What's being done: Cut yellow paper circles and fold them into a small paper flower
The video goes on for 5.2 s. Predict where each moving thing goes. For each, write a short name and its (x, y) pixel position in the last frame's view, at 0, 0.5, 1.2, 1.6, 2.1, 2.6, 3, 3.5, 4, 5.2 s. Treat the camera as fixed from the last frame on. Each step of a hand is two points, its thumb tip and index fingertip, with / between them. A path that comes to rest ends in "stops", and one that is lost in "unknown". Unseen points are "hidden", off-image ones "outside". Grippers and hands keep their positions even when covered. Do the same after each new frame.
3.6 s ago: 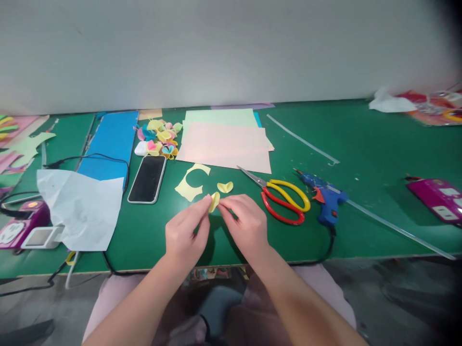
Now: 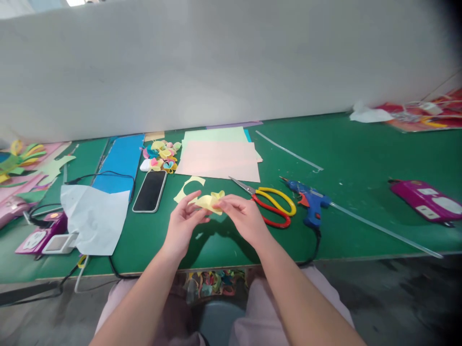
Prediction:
creased yellow paper circle: (208, 203) (235, 195) stops
small folded yellow paper cone: (219, 195) (219, 195) (219, 195) (216, 193) (219, 198) (202, 193) (188, 190) (190, 192) (193, 195) (195, 196)
blue hot glue gun: (312, 199) (312, 199) (312, 199) (315, 202) (312, 198) (283, 188) (257, 200) (259, 209) (261, 216) (262, 217)
left hand: (207, 208)/(200, 193) (207, 201)/(212, 196) (209, 199)/(223, 194) (216, 194)/(218, 195) (217, 198)/(215, 198) (197, 196)/(199, 196) (180, 194)/(183, 192) (185, 199)/(187, 195) (187, 201)/(190, 199) (188, 204)/(191, 201)
right hand: (217, 201)/(213, 210) (238, 200)/(237, 205) (311, 192)/(310, 209) (321, 201)/(325, 222) (306, 203)/(317, 215) (280, 202)/(275, 205) (249, 221)/(246, 222) (237, 220)/(242, 230) (235, 226)/(241, 234) (237, 224)/(242, 237)

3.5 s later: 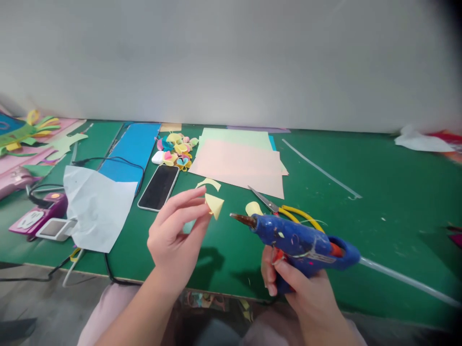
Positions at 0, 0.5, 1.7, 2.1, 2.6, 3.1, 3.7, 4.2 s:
small folded yellow paper cone: (214, 205) (219, 210) (221, 213) stops
blue hot glue gun: (300, 243) (301, 252) (302, 254) (302, 253) (303, 250) stops
left hand: (205, 211)/(212, 210) (208, 216)/(217, 217) stops
right hand: (272, 255)/(272, 265) (267, 260)/(271, 271) (271, 260)/(272, 275) (272, 258)/(273, 273) (271, 256)/(273, 269) stops

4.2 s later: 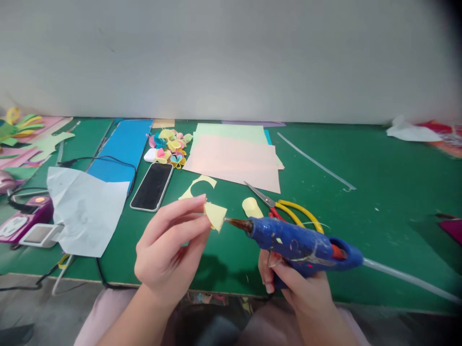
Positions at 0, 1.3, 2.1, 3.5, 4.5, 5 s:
creased yellow paper circle: (252, 207) (252, 207) (252, 207) (252, 207) (241, 222) (203, 263)
small folded yellow paper cone: (215, 215) (215, 219) (202, 219) (185, 190) (203, 202) (193, 189)
blue hot glue gun: (299, 245) (300, 242) (297, 224) (333, 230) stops
left hand: (201, 220)/(212, 221) (202, 222)/(211, 227) (200, 222)/(195, 222) (183, 192)/(185, 191) (199, 202)/(202, 202) (189, 194)/(189, 192)
right hand: (271, 254)/(270, 266) (265, 249)/(270, 263) (267, 231)/(268, 235) (347, 229)/(338, 243) (250, 214)/(245, 217) (234, 238)/(221, 218)

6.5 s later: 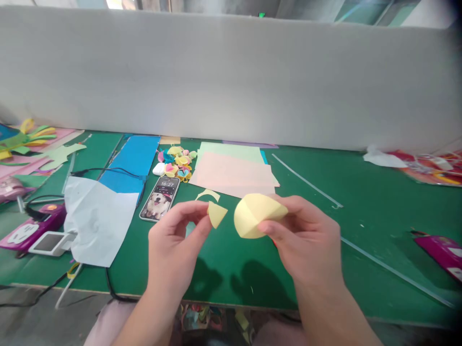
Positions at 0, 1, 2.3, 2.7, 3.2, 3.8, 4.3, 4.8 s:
creased yellow paper circle: (255, 214) (244, 214) (234, 218) (230, 219) (229, 220) (229, 220) (227, 220) (235, 214)
small folded yellow paper cone: (217, 214) (227, 232) (226, 231) (226, 230) (224, 230) (223, 230) (224, 231) (226, 225)
left hand: (212, 213)/(205, 205) (224, 230)/(210, 198) (223, 226)/(201, 187) (222, 224)/(202, 188) (222, 225)/(204, 189) (222, 227)/(204, 190) (221, 225)/(208, 192) (208, 214)/(202, 200)
right hand: (253, 221)/(266, 213) (255, 221)/(264, 213) (248, 223)/(246, 219) (245, 224)/(246, 220) (243, 225)/(246, 222) (243, 225)/(243, 220) (242, 224)/(243, 216) (242, 216)/(248, 191)

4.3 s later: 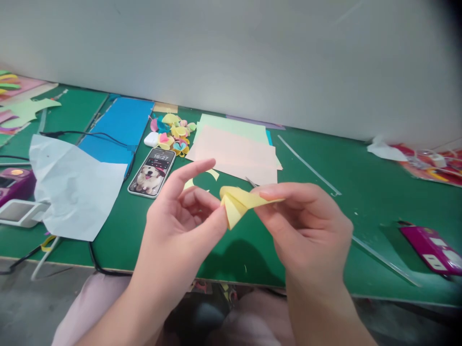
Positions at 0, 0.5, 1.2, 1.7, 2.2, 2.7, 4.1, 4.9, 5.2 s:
creased yellow paper circle: (244, 198) (251, 192) (257, 194) (253, 197) (251, 197) (251, 198) (252, 199) (258, 190) (251, 200)
small folded yellow paper cone: (233, 211) (235, 205) (242, 207) (240, 211) (238, 211) (237, 211) (238, 211) (240, 207) (233, 214)
left hand: (230, 204)/(215, 161) (215, 189)/(208, 171) (223, 212)/(250, 199) (222, 213)/(258, 208) (217, 206)/(231, 213) (215, 207)/(232, 212) (218, 208)/(242, 217) (219, 201)/(203, 154) (211, 207)/(199, 154)
right hand: (256, 204)/(265, 194) (256, 195)/(271, 164) (258, 192)/(275, 155) (253, 196)/(267, 160) (255, 196)/(270, 164) (254, 198)/(269, 165) (253, 199)/(266, 165) (259, 196)/(263, 185) (281, 194)/(276, 185)

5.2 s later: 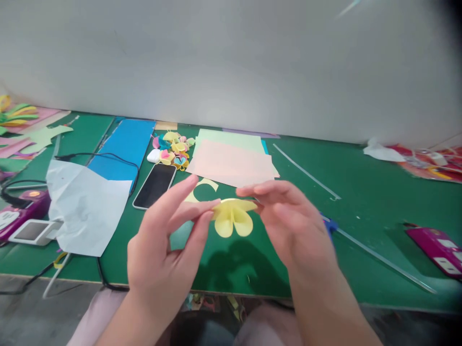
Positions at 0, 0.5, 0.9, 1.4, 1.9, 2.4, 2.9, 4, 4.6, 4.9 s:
creased yellow paper circle: (238, 210) (244, 214) (241, 213) (240, 214) (237, 211) (239, 213) (242, 216) (237, 224) (237, 232) (241, 231)
small folded yellow paper cone: (224, 224) (234, 231) (237, 234) (237, 237) (233, 236) (236, 242) (238, 249) (235, 242) (230, 242) (229, 242)
left hand: (206, 219)/(191, 177) (217, 228)/(215, 189) (217, 229)/(222, 191) (220, 231)/(226, 194) unknown
right hand: (265, 204)/(259, 196) (250, 217)/(247, 227) (249, 217)/(244, 227) (249, 218)/(243, 229) (248, 225)/(243, 233) (251, 232)/(248, 241) (252, 236)/(254, 242) (250, 227)/(260, 211) (240, 230)/(228, 216) (238, 229)/(228, 212)

